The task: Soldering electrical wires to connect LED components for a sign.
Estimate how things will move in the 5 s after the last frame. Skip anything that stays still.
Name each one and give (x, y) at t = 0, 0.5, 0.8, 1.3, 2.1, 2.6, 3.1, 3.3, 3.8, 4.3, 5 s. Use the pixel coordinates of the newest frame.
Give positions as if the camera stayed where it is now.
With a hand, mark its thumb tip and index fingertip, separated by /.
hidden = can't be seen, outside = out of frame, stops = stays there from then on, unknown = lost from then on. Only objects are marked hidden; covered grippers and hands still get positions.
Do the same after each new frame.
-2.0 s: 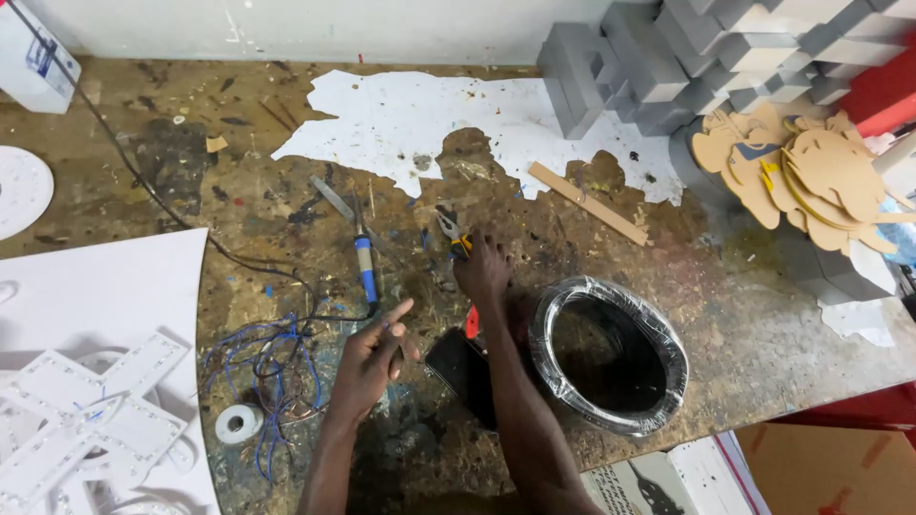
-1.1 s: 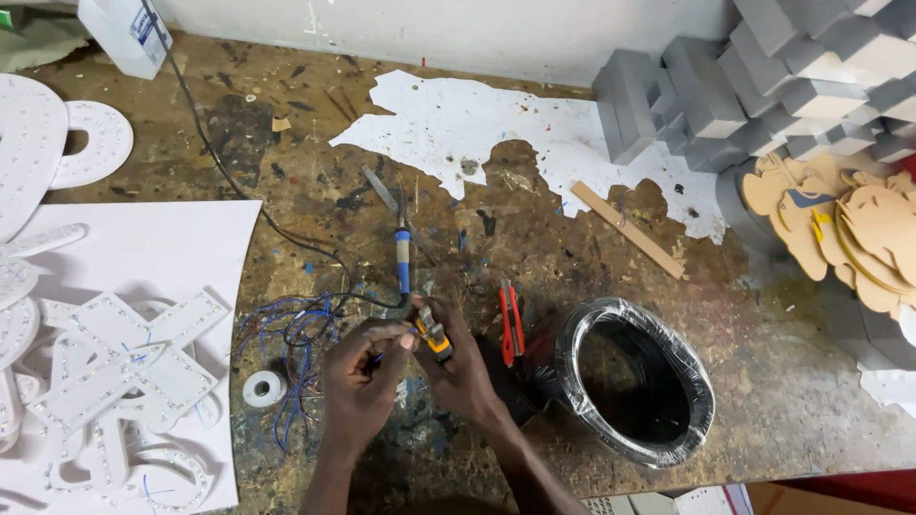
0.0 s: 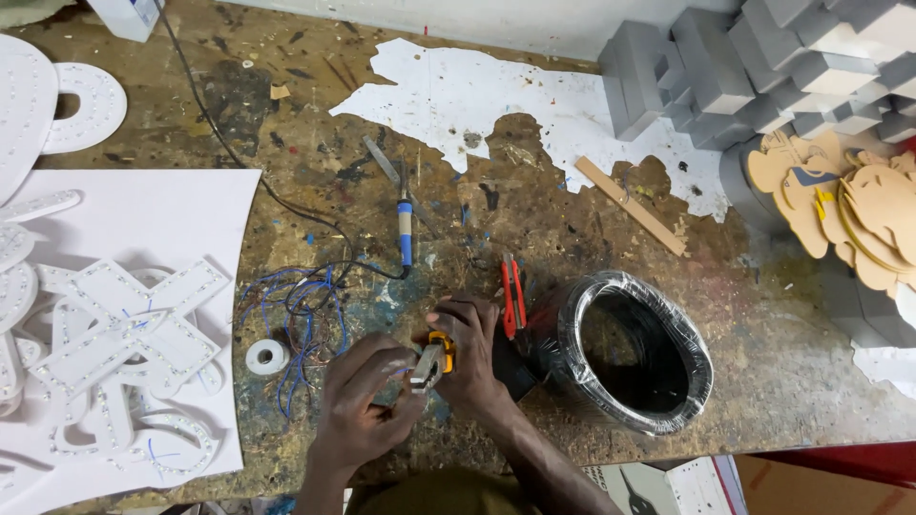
orange and black pliers: (434, 358) (419, 339) (397, 348) (406, 315) (511, 240) stops
blue-handled soldering iron: (405, 217) (405, 217) (405, 217) (405, 217) (405, 217) (405, 217) (405, 217) (405, 217) (406, 202) (434, 283) (431, 300)
short blue wire: (396, 375) (344, 356) (355, 391) (335, 291) (343, 257) (320, 324) (332, 341) (326, 334) hidden hidden hidden
left hand: (421, 386)/(411, 357) (378, 354)/(387, 333) (375, 351)/(392, 344) (354, 291)/(380, 295) (319, 269)/(330, 264) (222, 341)/(227, 329) (318, 354)/(329, 335) (314, 348)/(324, 333) (340, 341)/(343, 340) (329, 337)/(337, 343) (337, 343)/(341, 345)
right hand: (409, 339)/(429, 316) (396, 349)/(395, 344) (359, 372)/(366, 358) (389, 339)/(391, 311) (376, 277)/(365, 263) (372, 302)/(367, 309) (344, 333)/(336, 331) (412, 269)/(378, 251) (409, 236)/(391, 231) (470, 240)/(460, 251) (471, 268)/(462, 269)

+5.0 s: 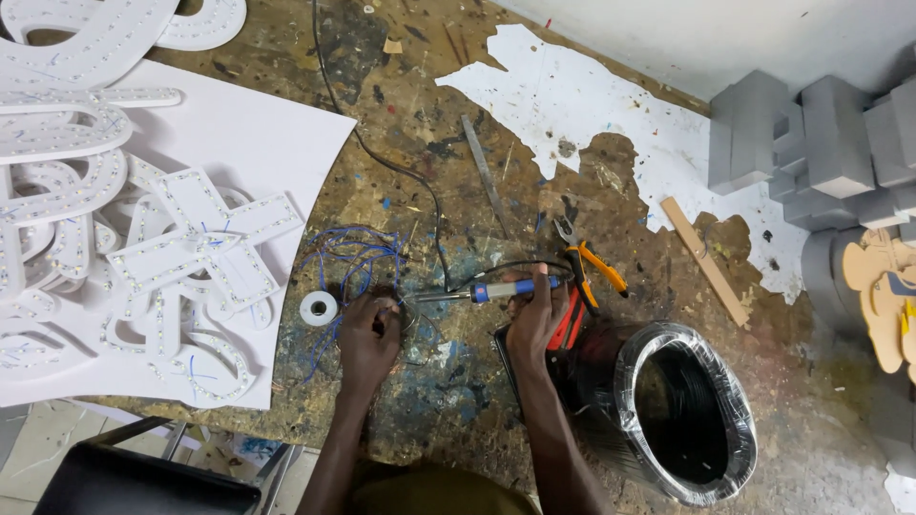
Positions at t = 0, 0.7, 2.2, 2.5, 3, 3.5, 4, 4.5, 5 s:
blue-handled soldering iron: (488, 292) (490, 294) (514, 299) (522, 301) (533, 282) (530, 307) (530, 308) (496, 291) (504, 292)
white spool of solder: (318, 308) (318, 308) (320, 309) (296, 297) (268, 333) (391, 247) (339, 316) (337, 334) hidden
tangle of blue and brown wires: (358, 262) (358, 262) (358, 262) (358, 262) (358, 262) (373, 207) (401, 201) stops
left hand: (391, 308)/(394, 311) (392, 309)/(394, 319) (333, 326)/(310, 301) (317, 316)/(278, 290) (285, 346)/(253, 345) (406, 252)/(385, 242) (347, 325)/(327, 324) (351, 357)/(325, 337) (346, 340)/(336, 325)
right hand: (541, 273)/(530, 271) (546, 274)/(534, 269) (557, 298)/(536, 286) (565, 311)/(545, 297) (588, 306)/(564, 277) (585, 328)/(562, 305) (582, 326)/(559, 306) (550, 309)/(536, 296) (558, 313)/(544, 302)

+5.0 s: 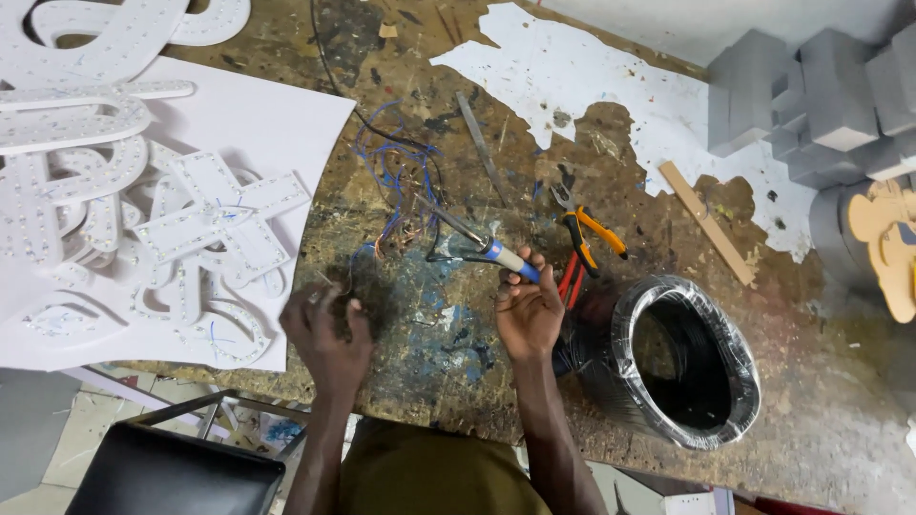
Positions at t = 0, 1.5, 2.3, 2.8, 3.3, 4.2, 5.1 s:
blue-handled soldering iron: (498, 252) (472, 286) (570, 255) (546, 251) (540, 233) (425, 239) (406, 251)
left hand: (349, 301)/(338, 286) (491, 312)/(497, 296) (384, 268)/(361, 238) (407, 186)/(408, 216) (368, 260)/(362, 244) (369, 298)/(384, 282) (223, 233)/(201, 203)
right hand: (551, 269)/(536, 258) (536, 291)/(501, 281) (620, 283)/(610, 260) (597, 281)/(585, 266) (597, 260)/(584, 237) (394, 290)/(378, 295) (395, 295)/(374, 284)

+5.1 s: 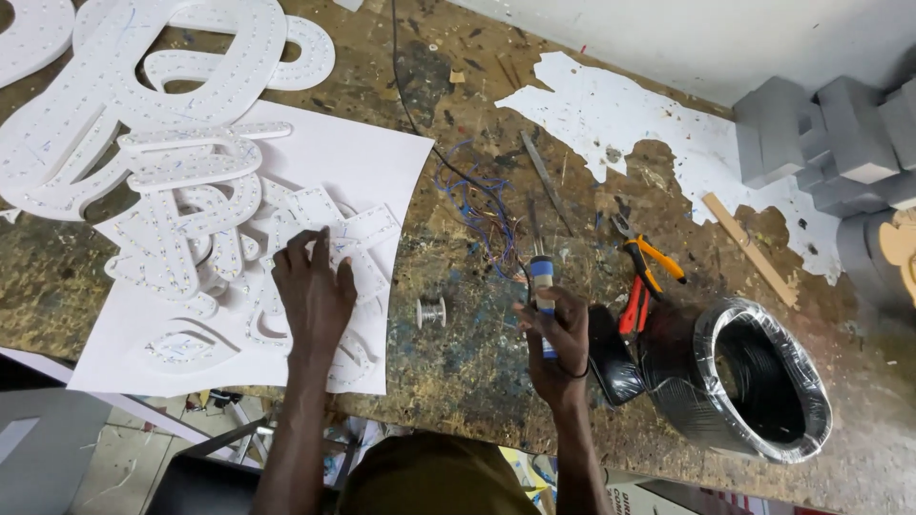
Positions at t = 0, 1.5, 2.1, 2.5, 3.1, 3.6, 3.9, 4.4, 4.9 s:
blue-handled soldering iron: (542, 275) (589, 311) (608, 325) (584, 312) (568, 293) (562, 289) (555, 289) stops
left hand: (343, 260)/(327, 233) (502, 359)/(497, 367) (441, 316)/(445, 311) (443, 317)/(453, 299) (490, 322)/(464, 298) (474, 316)/(452, 299) (480, 318)/(459, 305) stops
right hand: (529, 315)/(517, 305) (633, 334)/(624, 318) (662, 325)/(636, 316) (620, 325)/(607, 316) (597, 310)/(593, 299) (591, 300)/(586, 293) (585, 296)/(580, 293) stops

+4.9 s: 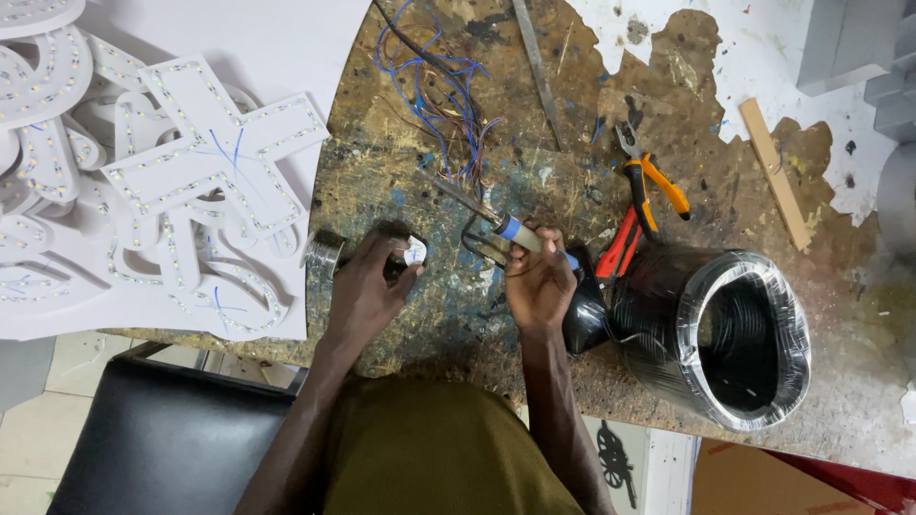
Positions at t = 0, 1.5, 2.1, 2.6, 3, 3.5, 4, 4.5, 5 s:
blue-handled soldering iron: (517, 232) (520, 217) (509, 217) (511, 221) (500, 216) (464, 217) (468, 199) (421, 220) (435, 214)
left hand: (420, 262)/(404, 248) (404, 281)/(416, 261) (391, 260)/(394, 253) (388, 271)/(385, 250) (387, 273)/(390, 257) (392, 261)/(397, 251) (392, 260)/(396, 254) stops
right hand: (549, 245)/(544, 237) (547, 233)/(548, 220) (541, 216)/(538, 211) (544, 225)/(542, 221) (527, 233)/(526, 221) (483, 235)/(493, 218) (500, 212)/(488, 202) (418, 252)/(405, 247) (429, 238)/(430, 246)

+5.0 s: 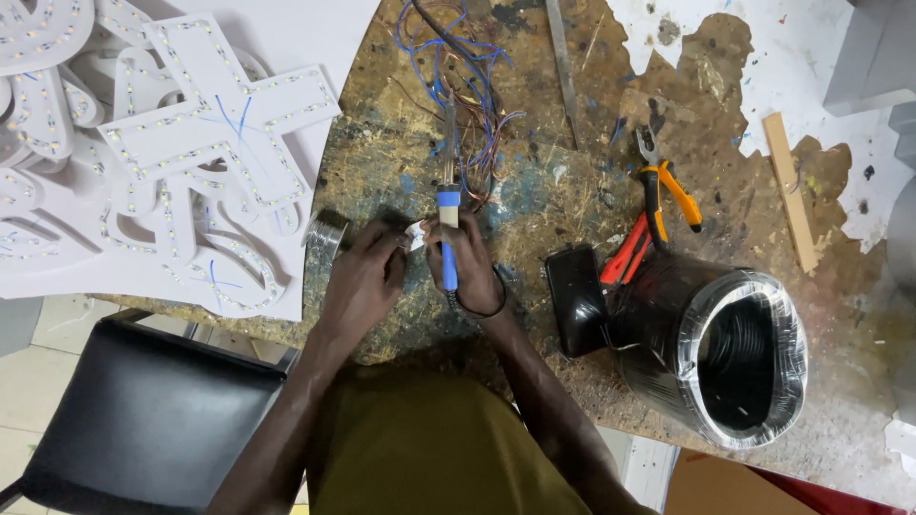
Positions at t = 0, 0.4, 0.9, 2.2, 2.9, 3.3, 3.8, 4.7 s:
blue-handled soldering iron: (448, 205) (440, 204) (438, 206) (598, 175) stops
left hand: (400, 246)/(408, 244) (404, 252)/(399, 247) (400, 252)/(403, 243) (376, 236)/(386, 230) (417, 260)/(427, 213) (414, 258)/(426, 214) (414, 255)/(414, 215) (405, 250)/(423, 222)
right hand: (439, 228)/(439, 236) (431, 233)/(433, 241) (428, 242)/(424, 230) (614, 194)/(588, 166) (424, 238)/(422, 224) (431, 239)/(417, 222) (436, 242)/(424, 234) (445, 227)/(438, 230)

